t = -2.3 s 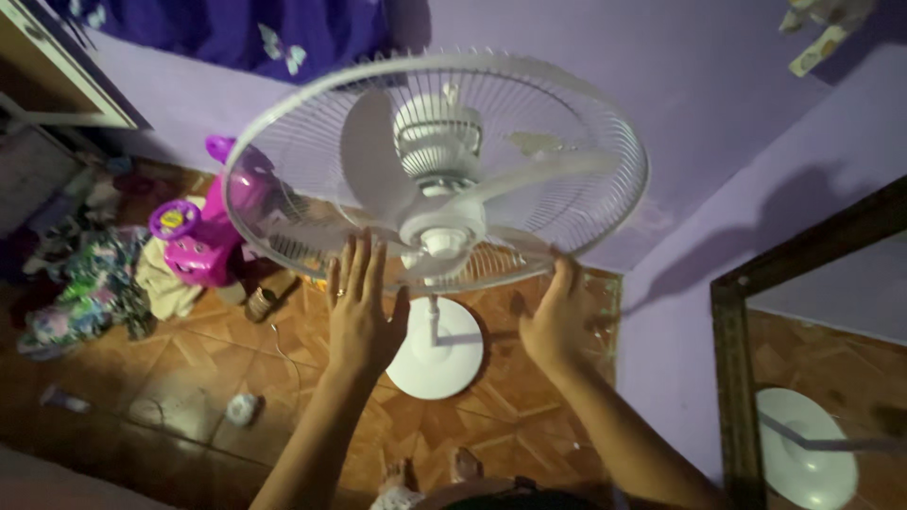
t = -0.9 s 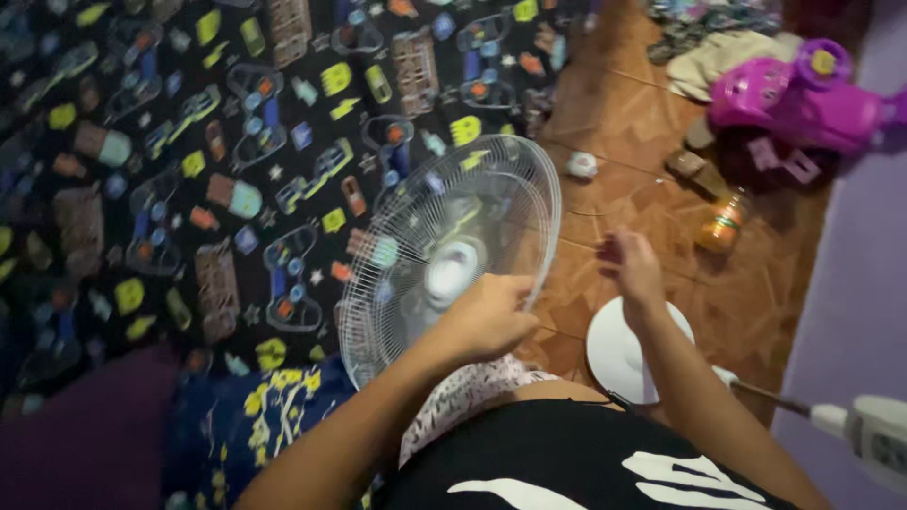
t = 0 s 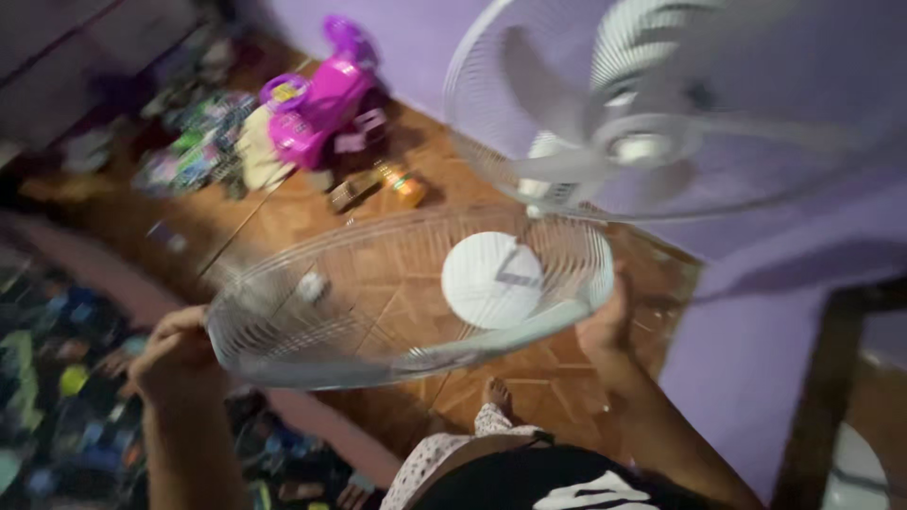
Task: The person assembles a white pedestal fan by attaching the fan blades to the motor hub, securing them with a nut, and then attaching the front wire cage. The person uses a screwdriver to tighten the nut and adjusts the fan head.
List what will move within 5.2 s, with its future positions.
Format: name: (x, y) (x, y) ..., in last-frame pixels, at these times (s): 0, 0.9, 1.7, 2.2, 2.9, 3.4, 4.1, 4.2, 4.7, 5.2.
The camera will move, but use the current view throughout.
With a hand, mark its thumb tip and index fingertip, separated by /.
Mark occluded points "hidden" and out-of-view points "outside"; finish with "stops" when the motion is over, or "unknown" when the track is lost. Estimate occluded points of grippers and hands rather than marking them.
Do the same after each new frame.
front wire fan cage: (411, 300) (623, 305) (626, 237) (631, 122) (620, 116) (618, 112) (634, 112) (633, 115) (638, 109) (656, 92)
white pedestal fan: (624, 135) (624, 135) (624, 135) (624, 135) (624, 103) (621, 100) (631, 96) (631, 97) (634, 95) (655, 73)
left hand: (177, 343)/(223, 326) (404, 201)/(427, 215) (408, 146)/(420, 168) (404, 90)/(445, 83) (415, 83)/(442, 83) (405, 76)/(438, 81) (440, 87)/(467, 67) (441, 84)/(464, 69) (447, 66)/(469, 39) (455, 83)/(473, 33)
right hand: (625, 278)/(602, 270) (897, 246)/(814, 288) (898, 234)/(823, 239) (896, 154)/(833, 140) (858, 156)/(838, 124) (857, 156)/(812, 132) (873, 155)/(839, 119) (867, 154)/(834, 123) (887, 136)/(883, 111) outside

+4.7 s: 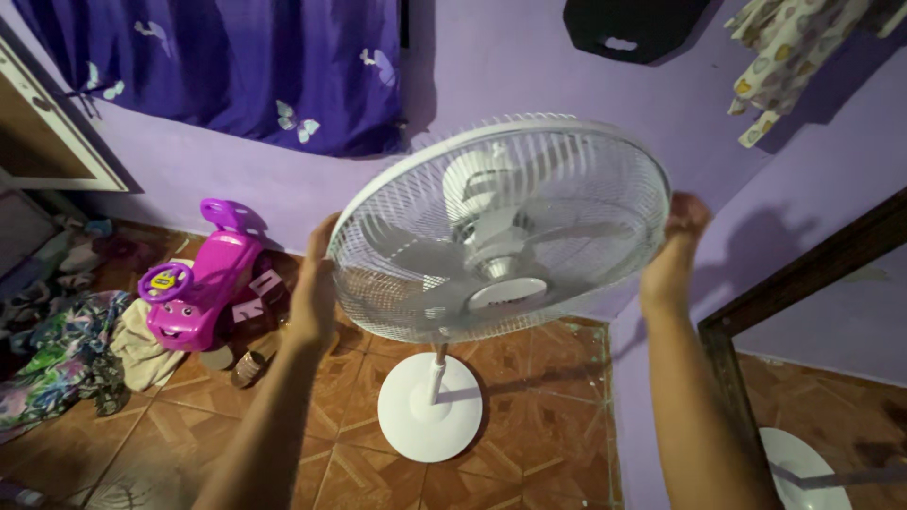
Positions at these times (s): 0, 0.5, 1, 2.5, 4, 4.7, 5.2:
front wire fan cage: (499, 238) (499, 238) (497, 236) (498, 237) (502, 240) (481, 230) (502, 242)
white pedestal fan: (490, 231) (488, 227) (471, 232) (495, 224) (517, 220) (482, 221) (489, 234)
left hand: (325, 245)/(343, 213) (335, 260)/(343, 212) (327, 249)/(348, 207) (385, 267)/(350, 199) (370, 268)/(329, 206) (347, 292)/(329, 266) (394, 324)/(380, 297)
right hand: (680, 218)/(672, 198) (619, 159)/(645, 112) (461, 229)/(466, 172) (567, 192)/(612, 120) (659, 206)/(654, 189) (630, 248)/(605, 228) (608, 271)/(575, 251)

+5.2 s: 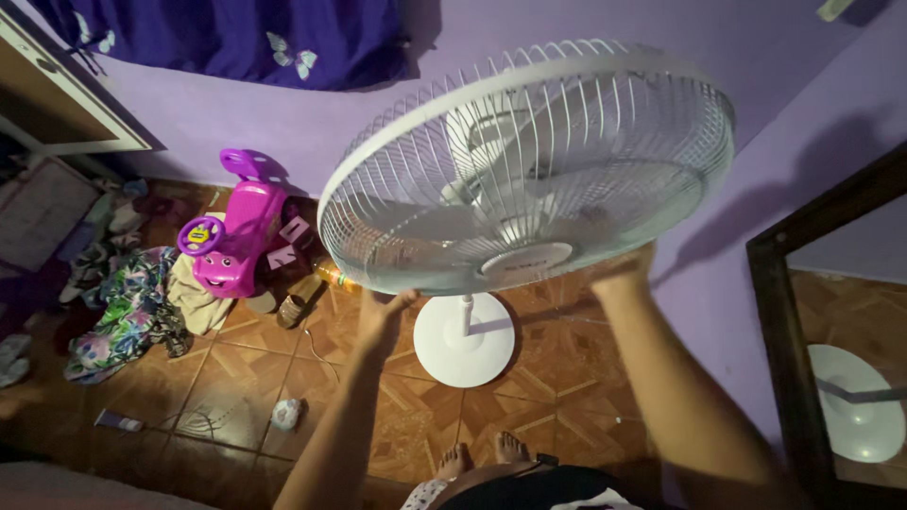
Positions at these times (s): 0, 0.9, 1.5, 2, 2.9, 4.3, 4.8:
front wire fan cage: (524, 187) (524, 185) (526, 198) (554, 198) (503, 184) (543, 242) (543, 242)
white pedestal fan: (507, 181) (497, 182) (502, 190) (532, 188) (497, 175) (573, 233) (573, 233)
left hand: (413, 288)/(398, 258) (391, 269)/(328, 231) (406, 270)/(298, 197) (397, 242)/(319, 171) (376, 296)/(403, 269) (483, 291)/(517, 303) (651, 427)/(647, 452)
right hand: (651, 210)/(611, 189) (663, 226)/(632, 207) (726, 207)/(715, 179) (724, 169)/(728, 121) (590, 222)/(555, 217) (635, 390)/(613, 392) outside

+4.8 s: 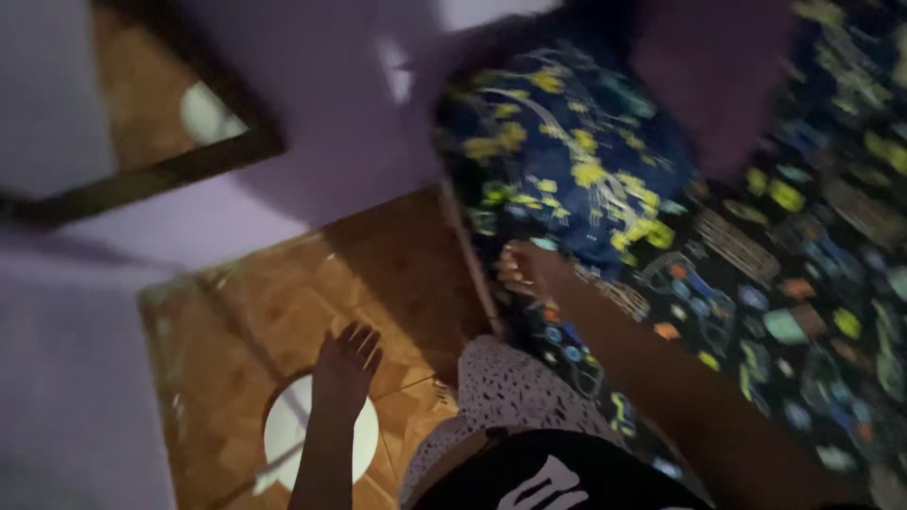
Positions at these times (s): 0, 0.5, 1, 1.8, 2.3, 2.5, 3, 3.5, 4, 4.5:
left hand: (327, 336)/(354, 328) (464, 259)/(469, 268) (414, 356)/(424, 353) outside outside outside outside outside outside outside
right hand: (510, 244)/(510, 259) (609, 158)/(619, 142) (613, 145)/(620, 142) (228, 445)/(238, 443) (182, 484)/(179, 503) outside outside outside outside (197, 509)/outside

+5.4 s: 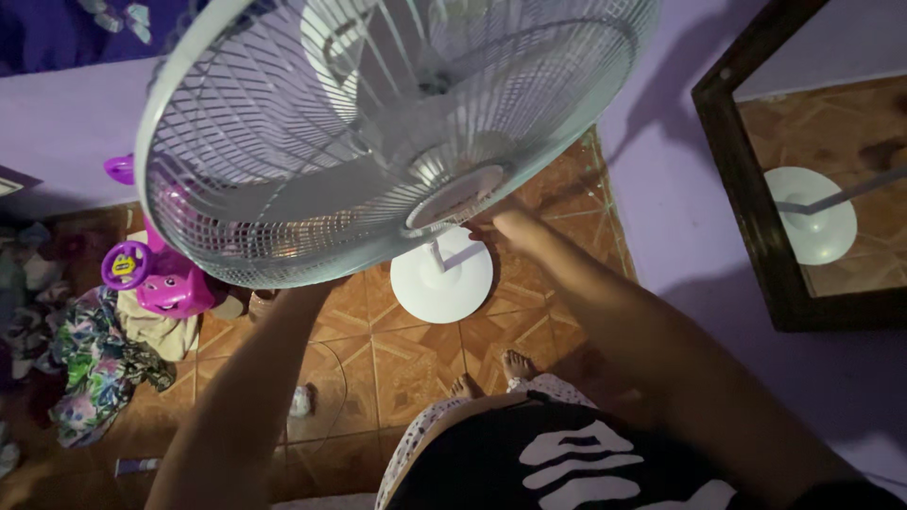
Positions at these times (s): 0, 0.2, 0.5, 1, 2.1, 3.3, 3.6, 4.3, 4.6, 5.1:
left hand: (369, 214)/(368, 203) (372, 223)/(370, 211) (361, 233)/(359, 222) (354, 216)/(350, 206) (341, 231)/(341, 224) (354, 243)/(350, 230) (366, 228)/(361, 211) (364, 242)/(363, 223) (374, 245)/(374, 227) (364, 249)/(364, 235)
right hand: (467, 198)/(459, 198) (464, 202)/(461, 198) (465, 205)/(457, 194) (474, 212)/(463, 205) (478, 211)/(462, 206) (478, 189)/(460, 195) (476, 191)/(462, 189) (478, 189)/(459, 195) (478, 186)/(458, 198) (486, 188)/(465, 193)

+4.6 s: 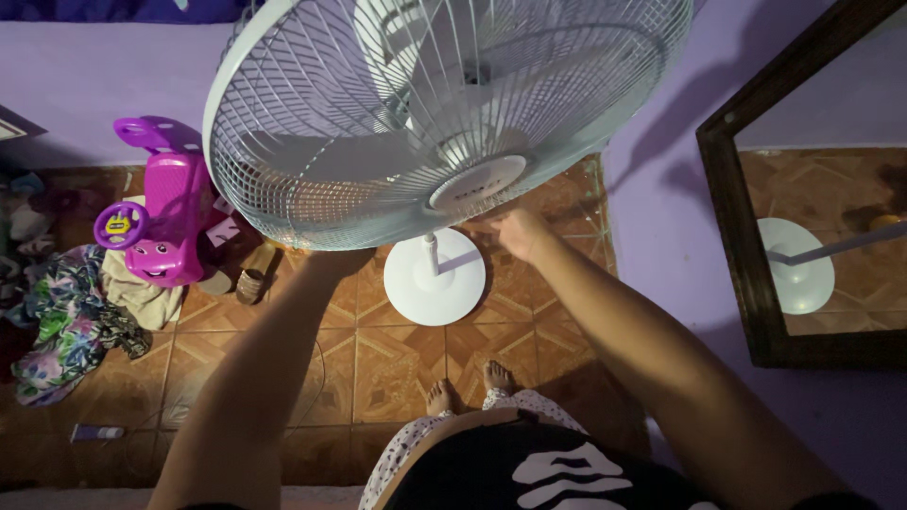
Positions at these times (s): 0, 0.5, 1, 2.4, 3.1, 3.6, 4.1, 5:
screwdriver: hidden hidden hidden hidden hidden (387, 214) (389, 203) (388, 190)
left hand: (383, 231)/(385, 213) (372, 234)/(373, 221) (384, 215)/(385, 202) (384, 244)/(387, 228) (381, 263)/(381, 242) (387, 232)/(375, 217) (379, 218)/(379, 207) (380, 208)/(375, 200)
right hand: (495, 187)/(472, 196) (501, 190)/(479, 192) (494, 193)/(475, 197) (477, 206)/(461, 205) (487, 202)/(471, 200) (488, 193)/(481, 189) (482, 188)/(478, 182) (479, 188)/(475, 171)

